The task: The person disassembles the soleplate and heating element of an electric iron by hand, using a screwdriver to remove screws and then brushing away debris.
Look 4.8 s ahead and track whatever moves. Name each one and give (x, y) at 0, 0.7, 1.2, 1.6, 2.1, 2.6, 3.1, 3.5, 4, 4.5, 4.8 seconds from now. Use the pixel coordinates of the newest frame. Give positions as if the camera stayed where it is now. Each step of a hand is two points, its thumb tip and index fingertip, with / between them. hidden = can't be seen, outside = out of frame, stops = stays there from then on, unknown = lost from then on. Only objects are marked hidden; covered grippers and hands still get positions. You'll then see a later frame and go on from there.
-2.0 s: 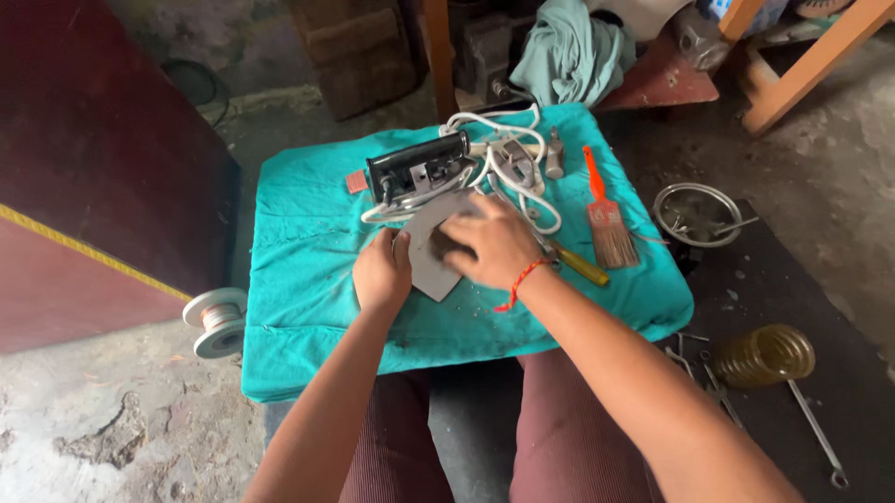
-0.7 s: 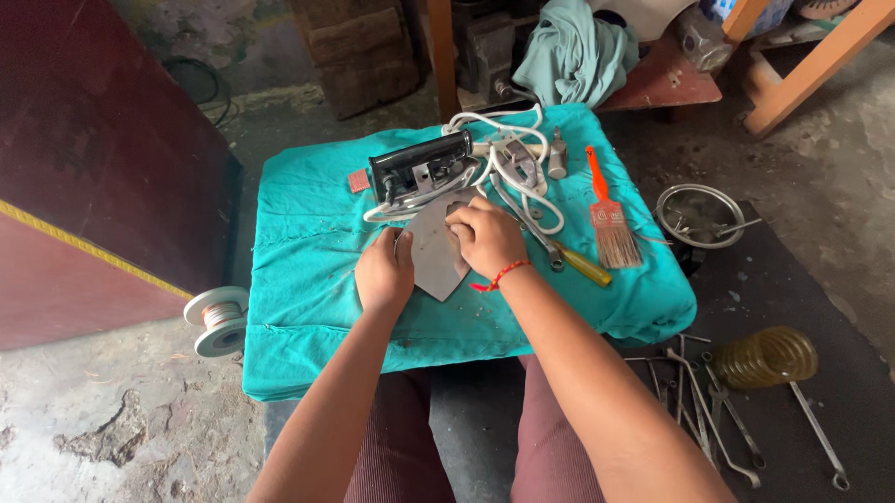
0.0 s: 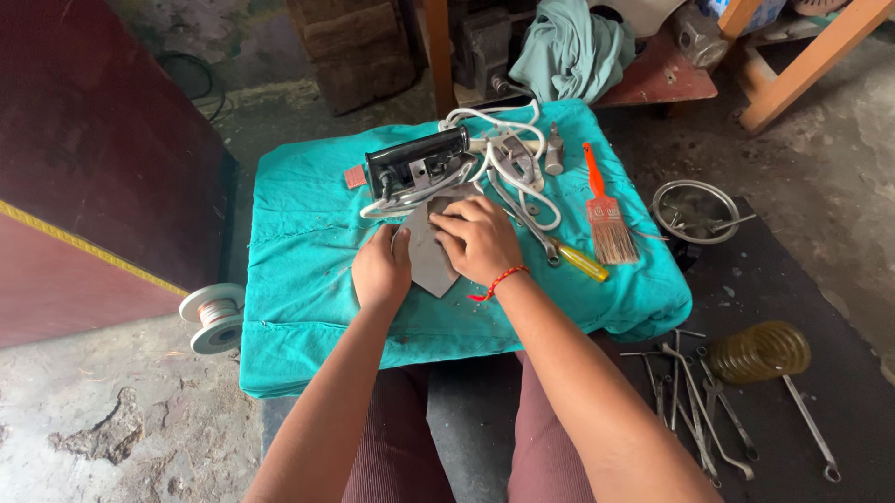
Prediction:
small dark piece of sandpaper: (442, 214) (437, 217) (441, 215) (446, 208) (431, 225) (441, 217) (446, 207) (425, 237) (439, 212) (457, 212) (427, 226)
right hand: (442, 235)/(433, 220) (440, 239)/(433, 224) (443, 233)/(436, 218) (444, 230)/(436, 214) (433, 243)/(428, 232) (439, 236)/(432, 225) (433, 237)/(435, 214) (429, 255)/(428, 237) (424, 244)/(433, 210) (449, 222)/(451, 223) (432, 247)/(429, 235)

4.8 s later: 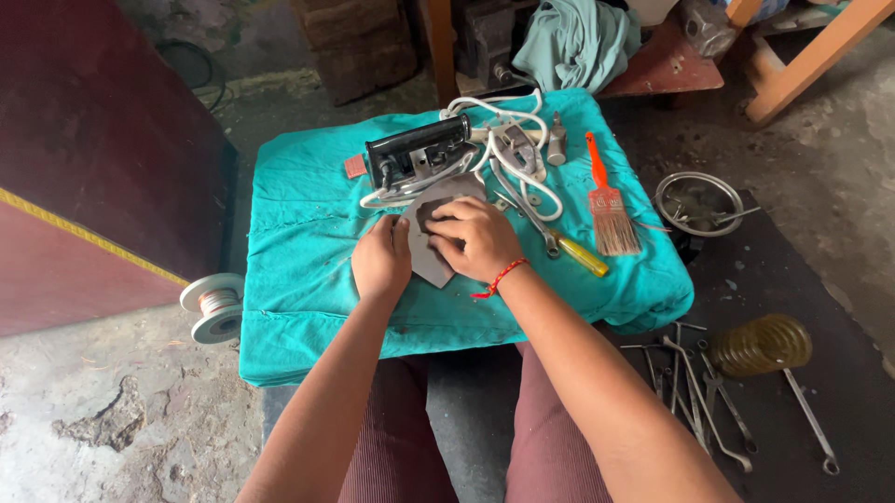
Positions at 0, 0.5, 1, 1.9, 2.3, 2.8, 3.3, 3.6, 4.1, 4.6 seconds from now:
small dark piece of sandpaper: (431, 217) (432, 218) (466, 196) (442, 203) (467, 192) (458, 219) (447, 212) (444, 205) (452, 196) (457, 196)
left hand: (402, 220)/(401, 224) (402, 221)/(402, 221) (410, 228)/(398, 227) (392, 206)/(388, 209) stops
right hand: (436, 238)/(432, 225) (436, 235)/(431, 224) (448, 218)/(455, 191) (429, 232)/(430, 208) (436, 215)/(446, 193) (447, 220)/(446, 206) (430, 223)/(435, 214) (428, 216)/(432, 203) (435, 208)/(438, 198) (442, 214)/(442, 196)

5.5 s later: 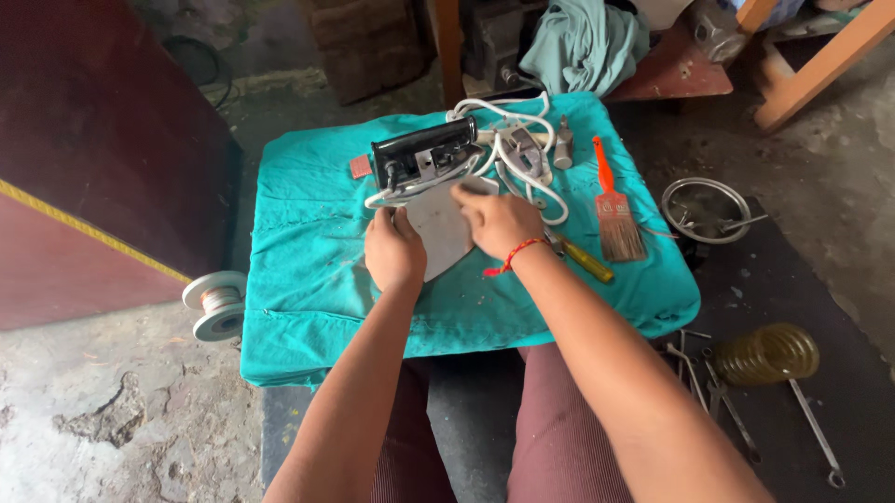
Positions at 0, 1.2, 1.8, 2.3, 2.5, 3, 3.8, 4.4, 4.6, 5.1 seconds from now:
small dark piece of sandpaper: (475, 189) (459, 199) (446, 220) (443, 219) (459, 207) (445, 215) (434, 224) (478, 182) (480, 197) (441, 215)
right hand: (468, 213)/(452, 196) (453, 216)/(440, 205) (451, 243)/(441, 223) (448, 234)/(446, 228) (464, 225)/(454, 215) (444, 237)/(438, 216) (449, 250)/(434, 234) (471, 208)/(475, 187) (478, 216)/(477, 201) (456, 237)/(455, 213)

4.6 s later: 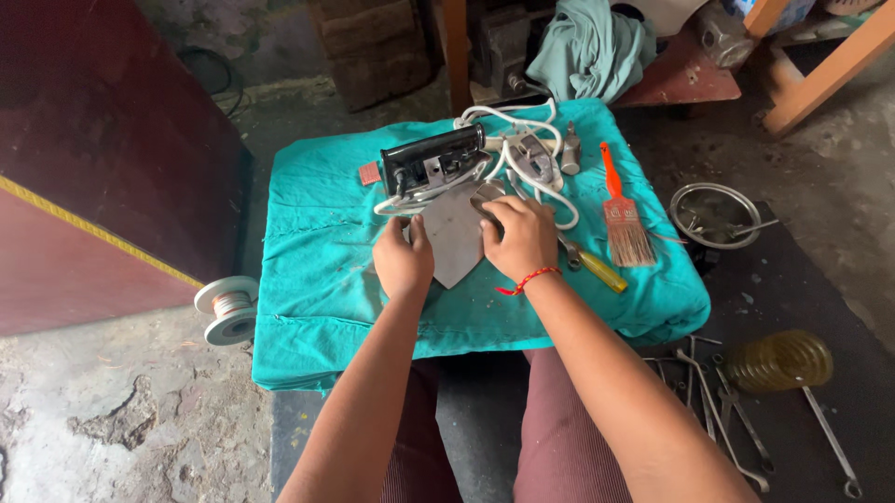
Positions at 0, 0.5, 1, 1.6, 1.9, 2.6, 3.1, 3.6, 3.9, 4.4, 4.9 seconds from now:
small dark piece of sandpaper: (485, 204) (447, 221) (482, 197) (450, 191) (434, 230) (469, 202) (439, 221) (435, 227) (434, 223) (428, 246) (423, 249)
right hand: (484, 222)/(483, 207) (462, 244)/(461, 219) (465, 228)/(470, 202) (455, 226)/(452, 204) (455, 255)/(445, 238) (468, 222)/(463, 219) (446, 233)/(440, 229) (443, 238)/(436, 238) (440, 237)/(432, 240) (442, 258)/(435, 261) (441, 261)/(434, 264)

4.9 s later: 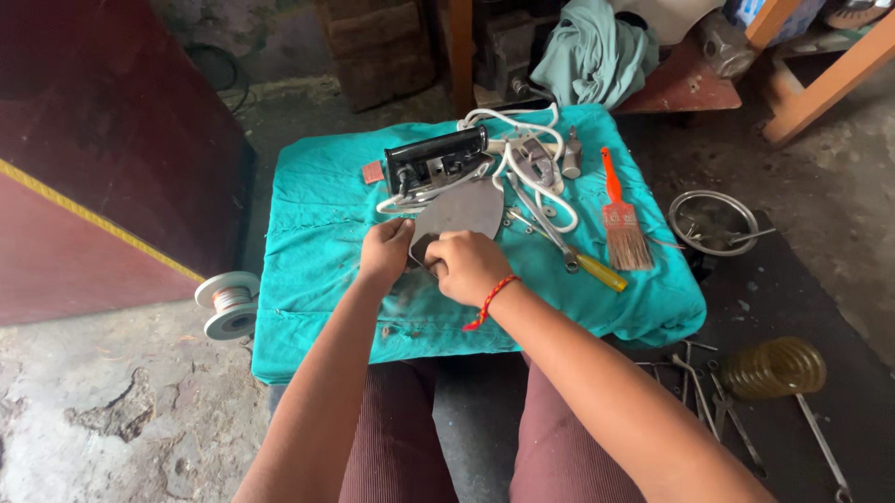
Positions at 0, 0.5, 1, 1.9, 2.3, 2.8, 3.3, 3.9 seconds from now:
small dark piece of sandpaper: (424, 249) (423, 236) (433, 224) (431, 217) (440, 223) (448, 229) (508, 197) (509, 193)
left hand: (411, 219)/(422, 231) (403, 217)/(420, 234) (415, 227)/(423, 226) (414, 227)/(425, 226) (414, 227)/(424, 227) (427, 237)/(425, 228) (465, 250)/(449, 204) (505, 290)/(500, 234)
right hand: (441, 261)/(434, 264) (439, 249)/(433, 252) (448, 234)/(441, 234) (441, 232)/(436, 235) (459, 238)/(453, 235) (460, 245)/(457, 233) (504, 206)/(510, 206) (507, 205)/(513, 205)

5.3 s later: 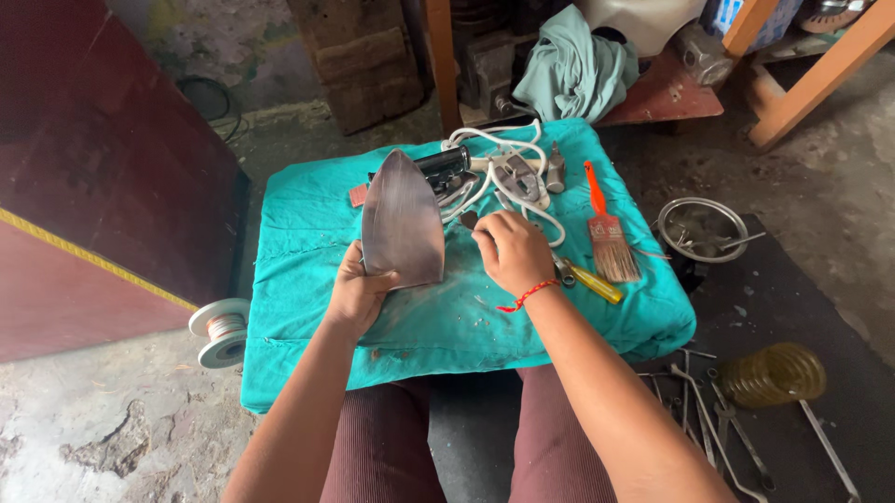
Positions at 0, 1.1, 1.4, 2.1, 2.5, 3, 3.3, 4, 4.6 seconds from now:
grey metal iron soleplate: (401, 226) (402, 224) (401, 223) (404, 225) (407, 223) (404, 223) (404, 225) (405, 231) (433, 250)
small dark piece of sandpaper: (470, 221) (481, 237) (484, 241) (472, 243) hidden hidden hidden hidden hidden
left hand: (397, 275)/(383, 246) (399, 273)/(387, 241) (399, 274)/(386, 238) (401, 274)/(388, 240) (400, 273)/(390, 243) (396, 269)/(384, 249) (396, 273)/(382, 250) (392, 270)/(381, 252) (394, 271)/(414, 251)
right hand: (476, 233)/(481, 232) (428, 289)/(402, 238) (388, 290)/(371, 228) (475, 246)/(466, 230) (480, 233)/(477, 229) (463, 247)/(458, 223) (445, 252)/(449, 222) (489, 220)/(492, 212) (502, 231)/(496, 210)

